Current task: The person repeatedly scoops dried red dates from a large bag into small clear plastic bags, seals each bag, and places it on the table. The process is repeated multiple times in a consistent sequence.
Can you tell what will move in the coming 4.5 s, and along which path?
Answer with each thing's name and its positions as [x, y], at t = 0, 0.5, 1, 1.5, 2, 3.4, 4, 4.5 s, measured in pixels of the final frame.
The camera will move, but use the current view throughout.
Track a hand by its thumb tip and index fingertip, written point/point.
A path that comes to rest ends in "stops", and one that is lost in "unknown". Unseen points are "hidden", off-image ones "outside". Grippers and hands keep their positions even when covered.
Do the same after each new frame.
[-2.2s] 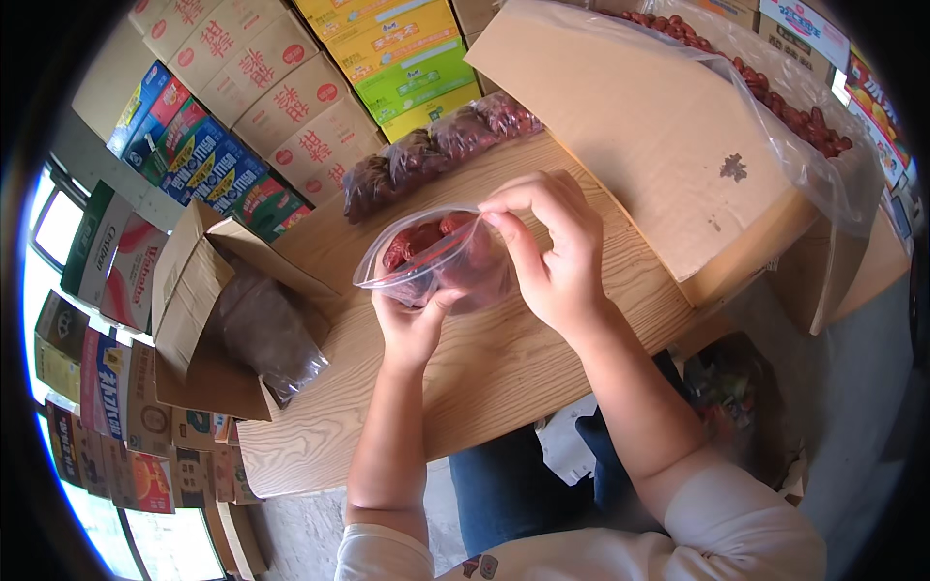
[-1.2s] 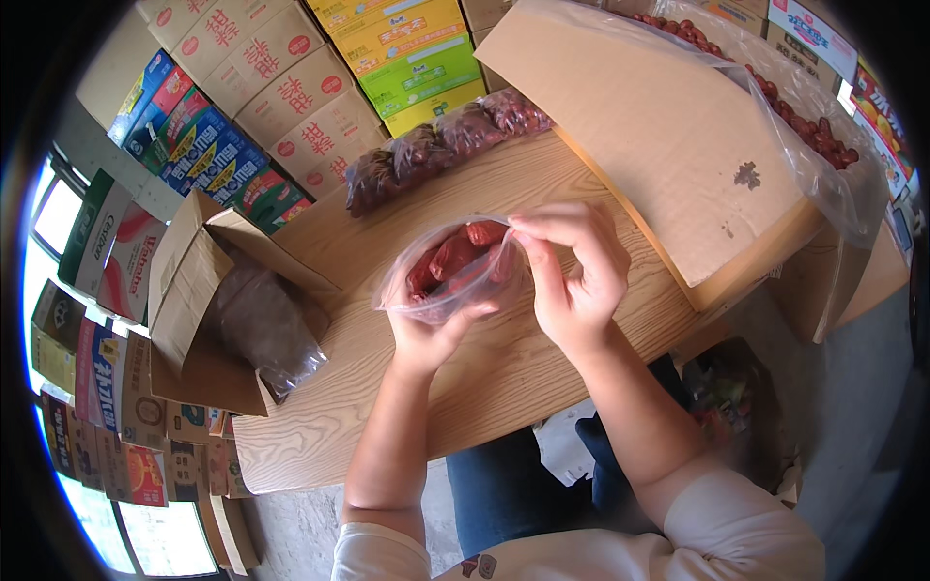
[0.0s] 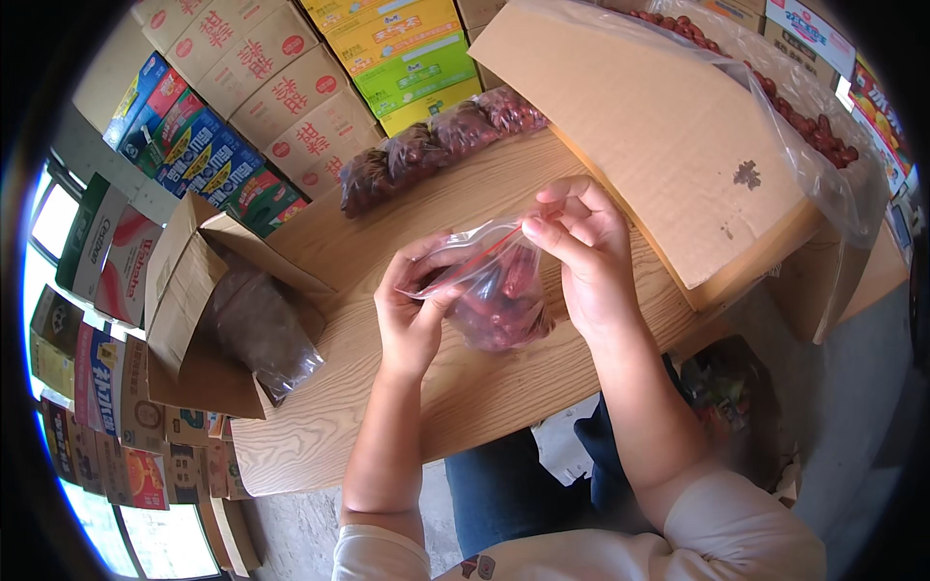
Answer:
left hand: [467, 284]/[441, 233] [487, 290]/[462, 235] [472, 277]/[462, 256] [468, 275]/[459, 266] stops
right hand: [530, 220]/[547, 195] [535, 226]/[545, 203] [530, 239]/[536, 228] [533, 241]/[542, 239] [532, 243]/[537, 234] [529, 242]/[538, 232] [530, 240]/[535, 225] [539, 234]/[543, 221]

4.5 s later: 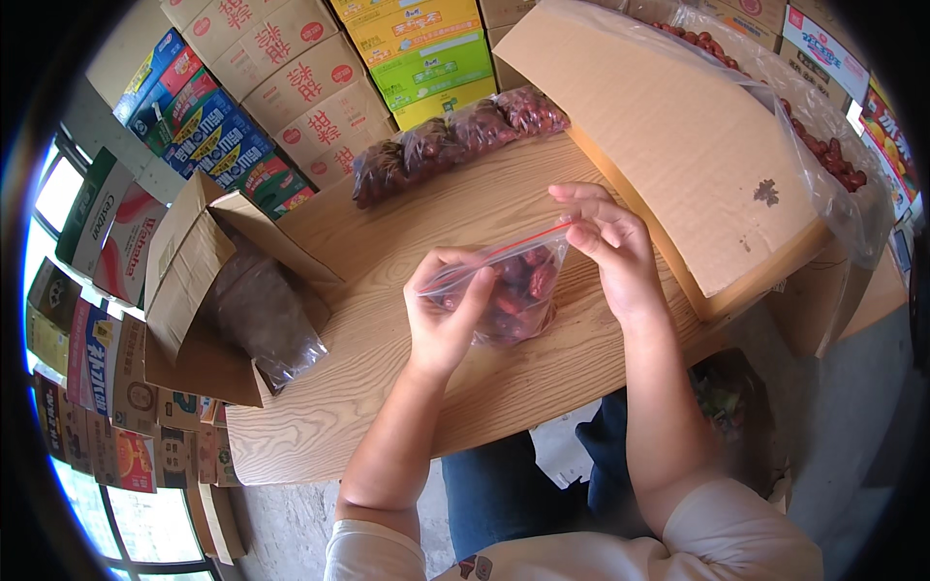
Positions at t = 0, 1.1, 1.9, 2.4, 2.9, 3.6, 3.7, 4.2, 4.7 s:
left hand: [487, 270]/[482, 264] [492, 275]/[485, 269] [493, 276]/[485, 273] [493, 276]/[490, 271] [464, 266]/[459, 262] [443, 253]/[441, 252] [446, 256]/[445, 257] [458, 262]/[454, 260] [468, 272]/[461, 274]
right hand: [560, 235]/[565, 222] [526, 266]/[537, 255] [523, 266]/[525, 262] [507, 276]/[514, 269] [511, 259]/[514, 255] [516, 248]/[518, 246] [515, 248]/[517, 247] [509, 257]/[513, 252] [507, 270]/[514, 269]

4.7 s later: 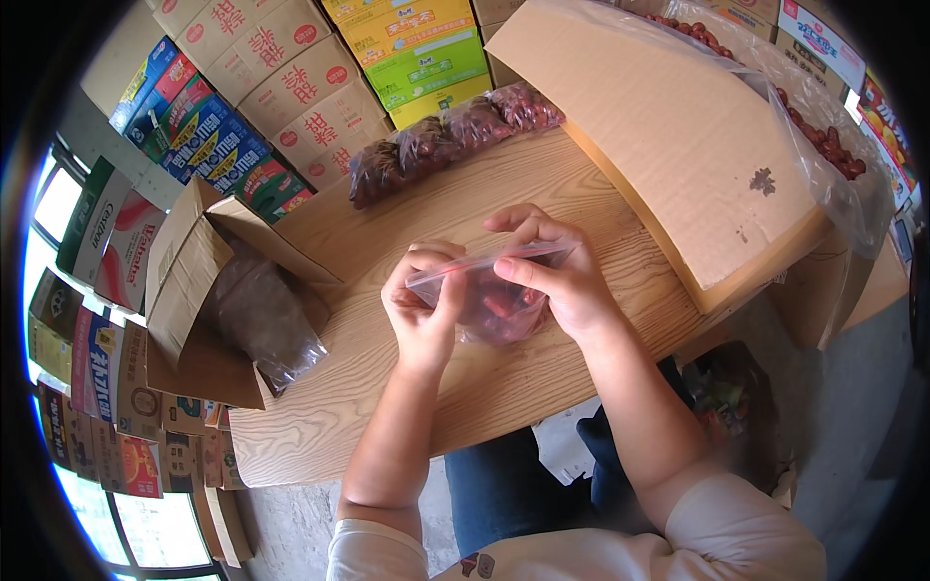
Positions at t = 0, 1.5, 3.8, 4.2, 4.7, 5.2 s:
clear zip bag filled with red dates: [498, 296] [497, 296] [468, 233] [408, 218] hidden hidden
left hand: [463, 270]/[457, 272] [480, 267]/[479, 268] [394, 244]/[395, 233] [394, 262]/[388, 250] [405, 278]/[407, 274] [418, 269]/[422, 265]
right hand: [502, 267]/[509, 265] [498, 258]/[507, 255] [500, 271]/[455, 235] [443, 251]/[405, 227] [317, 203]/[306, 191] [325, 182]/[323, 160]

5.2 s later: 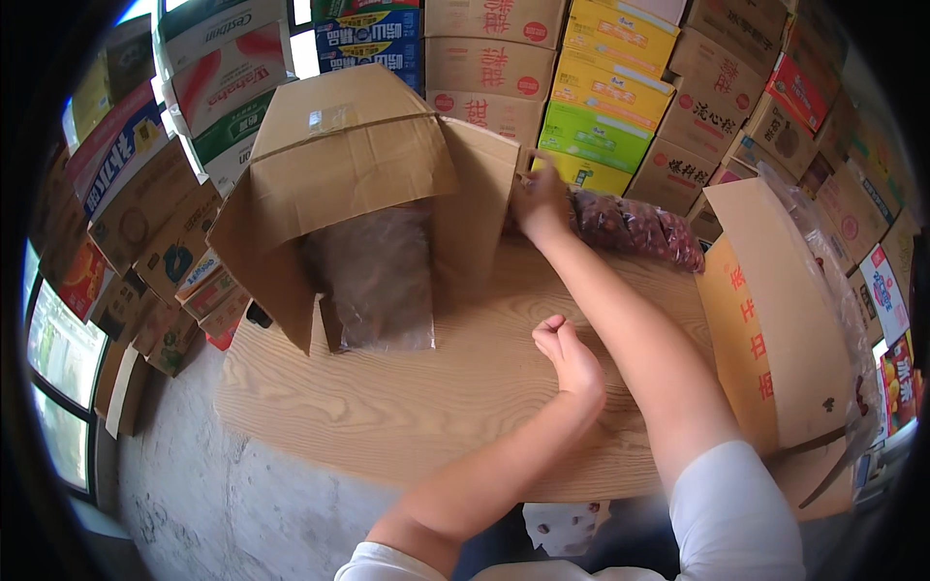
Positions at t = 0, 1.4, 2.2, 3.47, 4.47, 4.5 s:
empty clear zip bag: hidden [648, 324] [678, 361] [673, 362] [660, 354] [664, 354]
left hand: [566, 325]/[563, 321] [550, 283]/[597, 278] [645, 360]/[665, 360] [637, 365]/[652, 351] [632, 343]/[641, 340] [629, 341]/[640, 338]
right hand: [521, 185]/[532, 165] [700, 325]/[713, 321] [685, 386]/[725, 350] [687, 382]/[700, 387] [649, 395]/[672, 357] [656, 396]/[678, 358]

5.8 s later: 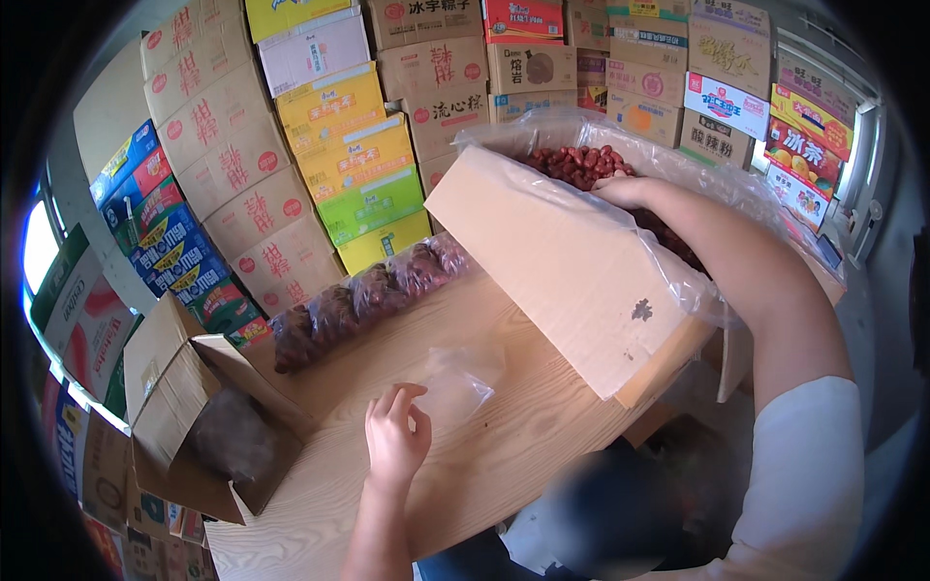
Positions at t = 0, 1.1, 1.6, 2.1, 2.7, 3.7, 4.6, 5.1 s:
empty clear zip bag: [456, 383] [458, 386] [467, 385] [477, 419] [425, 440] [420, 462] [440, 446] [451, 438]
left hand: [410, 411]/[420, 397] [414, 411]/[425, 398] [424, 410]/[437, 397] [425, 412]/[444, 401] [365, 432]/[384, 420] [359, 451]/[376, 443] [383, 438]/[402, 422] [398, 433]/[418, 418]
right hand: [575, 196]/[592, 202] [583, 210]/[602, 203] [593, 219]/[598, 215] [618, 219]/[625, 218] [619, 222]/[604, 210] [683, 252]/[651, 217] [643, 249]/[614, 220] [638, 239]/[616, 222]

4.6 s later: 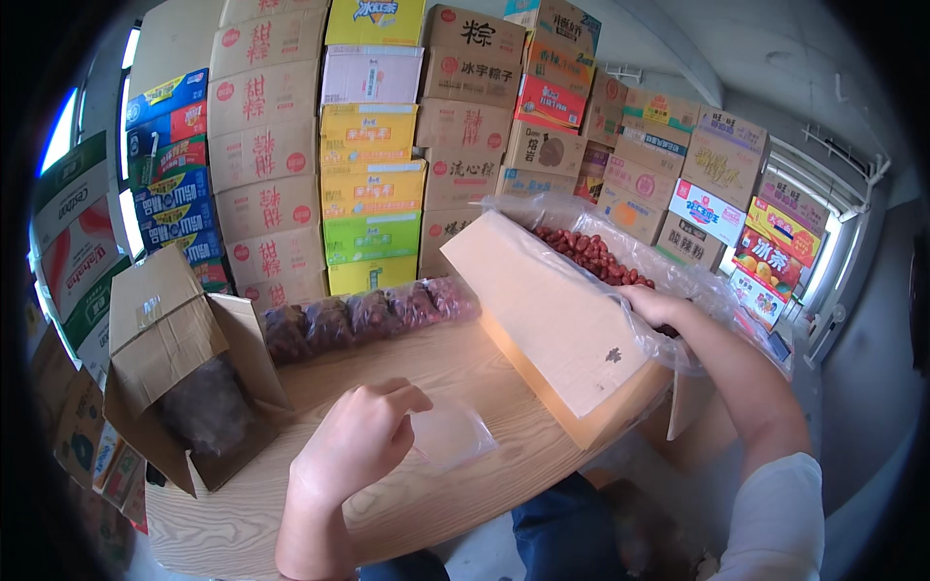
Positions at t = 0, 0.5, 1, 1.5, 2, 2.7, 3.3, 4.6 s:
empty clear zip bag: [450, 434] [456, 432] [461, 433] [457, 434] [466, 419] [451, 419] [454, 418] [454, 426]
left hand: [401, 421]/[421, 410] [410, 421]/[431, 411] [414, 420]/[437, 411] [411, 421]/[434, 411] [423, 413]/[441, 404] [409, 408]/[434, 390] [412, 408]/[436, 388] [413, 415]/[438, 396]
right hand: [615, 322]/[595, 296] [611, 313]/[596, 298] [612, 315]/[598, 298] [611, 310]/[596, 296] stops

